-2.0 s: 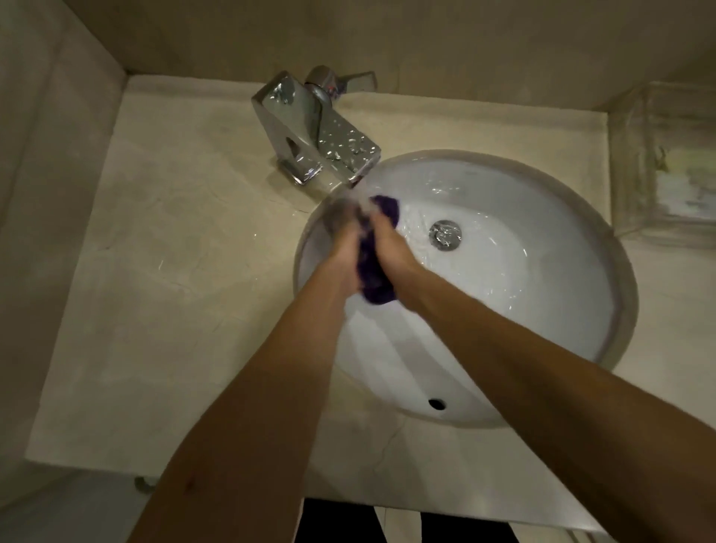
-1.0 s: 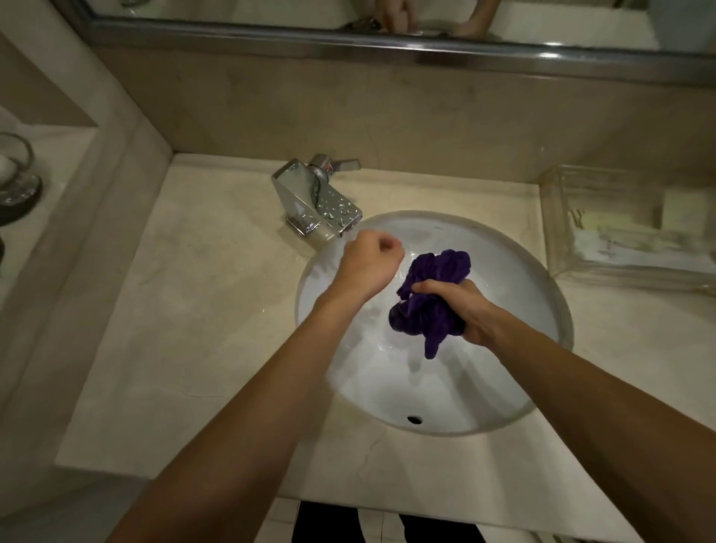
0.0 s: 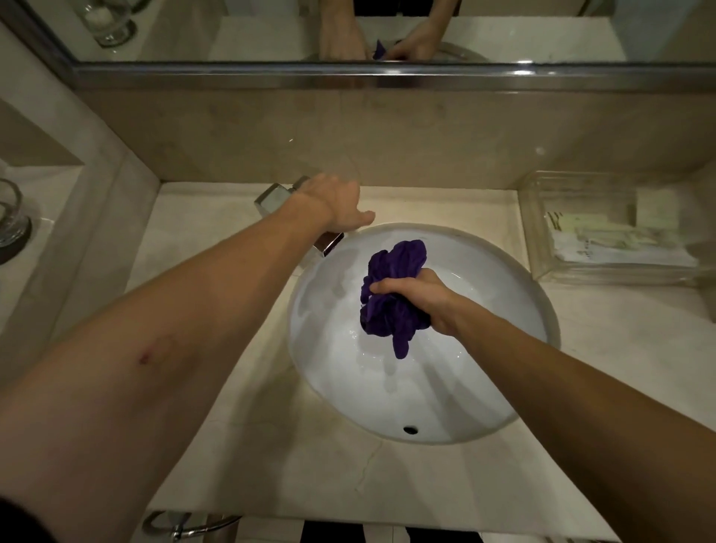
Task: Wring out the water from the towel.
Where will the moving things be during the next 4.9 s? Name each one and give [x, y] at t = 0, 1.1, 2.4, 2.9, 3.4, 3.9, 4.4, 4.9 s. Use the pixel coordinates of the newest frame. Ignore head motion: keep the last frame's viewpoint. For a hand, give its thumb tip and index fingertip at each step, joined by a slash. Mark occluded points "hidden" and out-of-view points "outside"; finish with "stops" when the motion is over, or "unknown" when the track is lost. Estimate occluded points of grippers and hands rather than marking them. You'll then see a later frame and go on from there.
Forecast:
purple towel: [394, 296] [436, 268] [460, 200] [452, 216] [480, 214] [442, 225] [442, 221] [445, 228]
left hand: [370, 212]/[346, 202] [418, 182]/[436, 205] [470, 109]/[445, 129] [454, 148]/[440, 152] [477, 76]/[475, 78] [458, 147]/[424, 161] [458, 135]/[421, 157] [470, 149]/[434, 164]
right hand: [370, 289]/[378, 286] [433, 206]/[415, 254] [506, 167]/[442, 203] [421, 250]/[423, 214] [480, 221]/[451, 227] [421, 220]/[427, 226] [419, 252]/[425, 224] [404, 261]/[411, 231]

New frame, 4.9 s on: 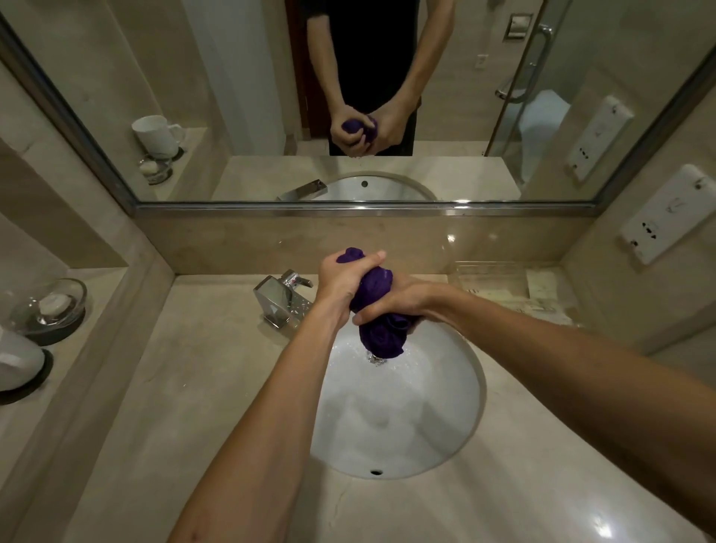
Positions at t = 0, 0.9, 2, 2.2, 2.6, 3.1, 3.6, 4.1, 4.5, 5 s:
purple towel: [377, 302] [379, 285] [369, 293] [375, 285] [377, 278] [365, 301] [370, 289] [384, 259] [379, 230] [372, 244]
left hand: [387, 258]/[366, 267] [368, 242]/[365, 226] [376, 254]/[362, 259] [382, 238]/[373, 242] [364, 218]/[378, 226] [374, 255]/[357, 261] [376, 245]/[362, 252] [366, 206]/[376, 208] [382, 171]/[374, 174] [377, 192]/[363, 194]
right hand: [353, 323]/[359, 305] [366, 306]/[356, 294] [361, 319]/[366, 307] [363, 311]/[361, 294] [368, 285]/[359, 293] [347, 320]/[355, 312] [358, 313]/[372, 306] [373, 279]/[364, 269] [364, 226]/[365, 246] [353, 275]/[352, 251]

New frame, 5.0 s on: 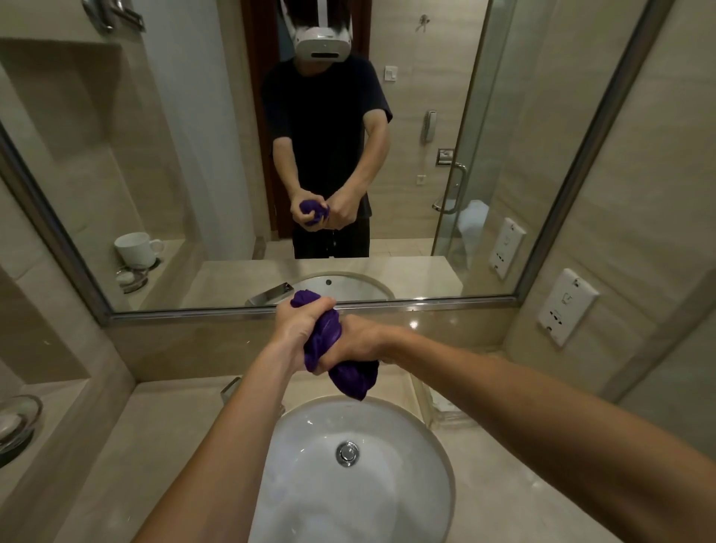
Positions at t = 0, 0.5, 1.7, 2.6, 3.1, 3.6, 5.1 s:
purple towel: [332, 344] [323, 345] [317, 372] [334, 400] [339, 383] [330, 388] [369, 365]
left hand: [335, 301]/[324, 303] [317, 299]/[307, 302] [322, 339]/[311, 338] [317, 372]/[315, 369] [320, 347]/[325, 353] [326, 349]/[319, 356] [363, 339]/[351, 333]
right hand: [317, 373]/[315, 350] [309, 371]/[318, 356] [292, 399]/[303, 395] [323, 425]/[338, 411] [333, 412]/[334, 407] [309, 413]/[321, 407] [369, 336]/[364, 347]

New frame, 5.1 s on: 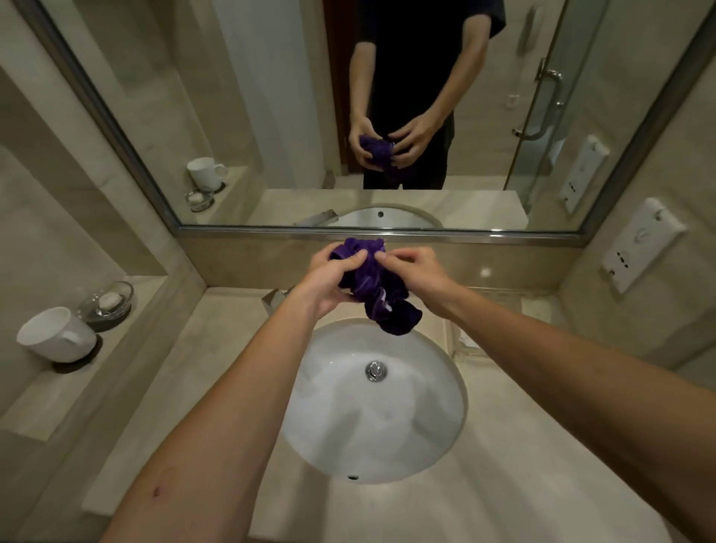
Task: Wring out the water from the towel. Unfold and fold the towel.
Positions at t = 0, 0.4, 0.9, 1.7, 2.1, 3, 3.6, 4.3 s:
purple towel: [375, 283] [343, 250] [285, 236] [316, 240] [374, 336] [298, 283] [305, 303] [311, 250]
left hand: [370, 257]/[362, 252] [346, 219]/[339, 196] [281, 157]/[279, 167] [274, 56]/[268, 60] [349, 88]/[349, 87] outside outside outside
right hand: [375, 255]/[372, 265] [346, 203]/[342, 209] [260, 133]/[260, 149] [390, 91]/[382, 87] [288, 3]/[296, 20] [377, 242]/[369, 228] [474, 113]/[448, 99] outside/[505, 1]

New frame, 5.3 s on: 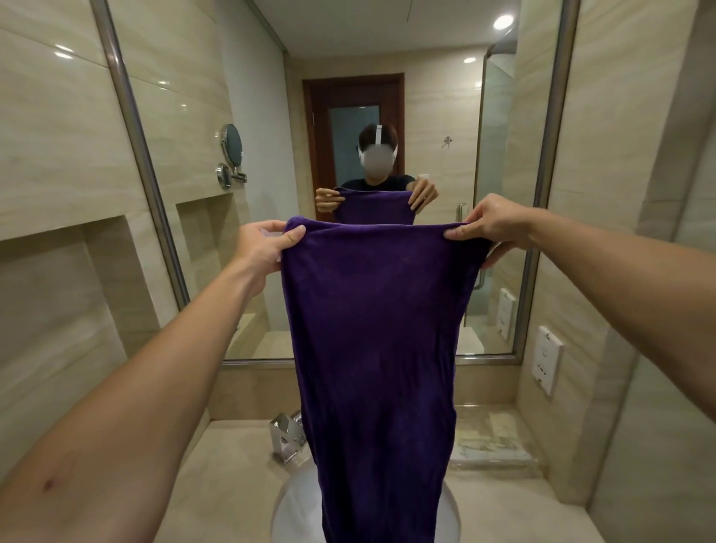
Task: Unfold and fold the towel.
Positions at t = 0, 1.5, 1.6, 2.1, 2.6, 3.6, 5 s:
purple towel: [378, 364] outside outside outside outside outside outside
left hand: [308, 228]/[300, 231] outside outside outside outside [421, 533]/outside [440, 519]/[438, 520]
right hand: [445, 237]/[455, 245] outside outside outside [513, 522]/[539, 528] [502, 505]/[517, 507] [499, 496]/[516, 497]

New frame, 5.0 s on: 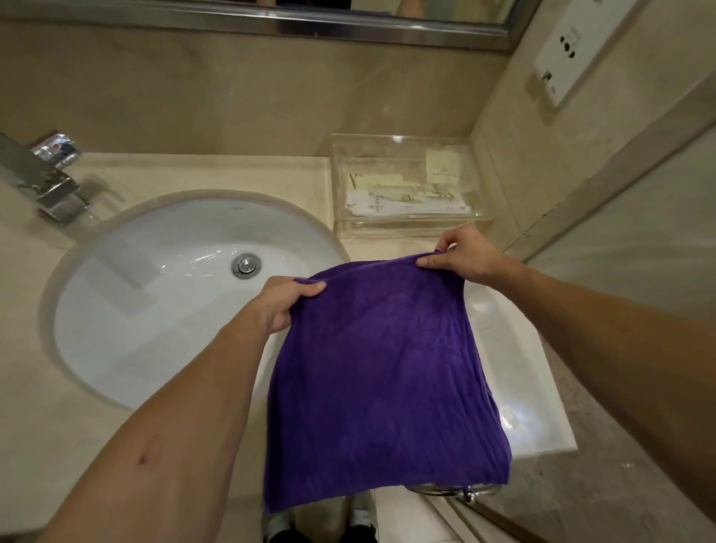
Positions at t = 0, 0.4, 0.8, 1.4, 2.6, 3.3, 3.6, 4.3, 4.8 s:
purple towel: [383, 378] [382, 376] [383, 377] [407, 364] [415, 386] [411, 376] [427, 372] stops
left hand: [329, 289]/[327, 287] [319, 276]/[310, 264] [318, 264]/[310, 262] [335, 231]/[325, 227] [352, 427]/[348, 421] [395, 336]/[377, 300] [412, 336]/[391, 296] [409, 340]/[393, 298] [414, 343]/[398, 300]
right hand: [415, 261]/[439, 262] [414, 264]/[422, 265] [423, 264]/[432, 265] [452, 230]/[465, 234] [485, 412]/[479, 392] [418, 328]/[421, 299] [436, 331]/[439, 293] stops

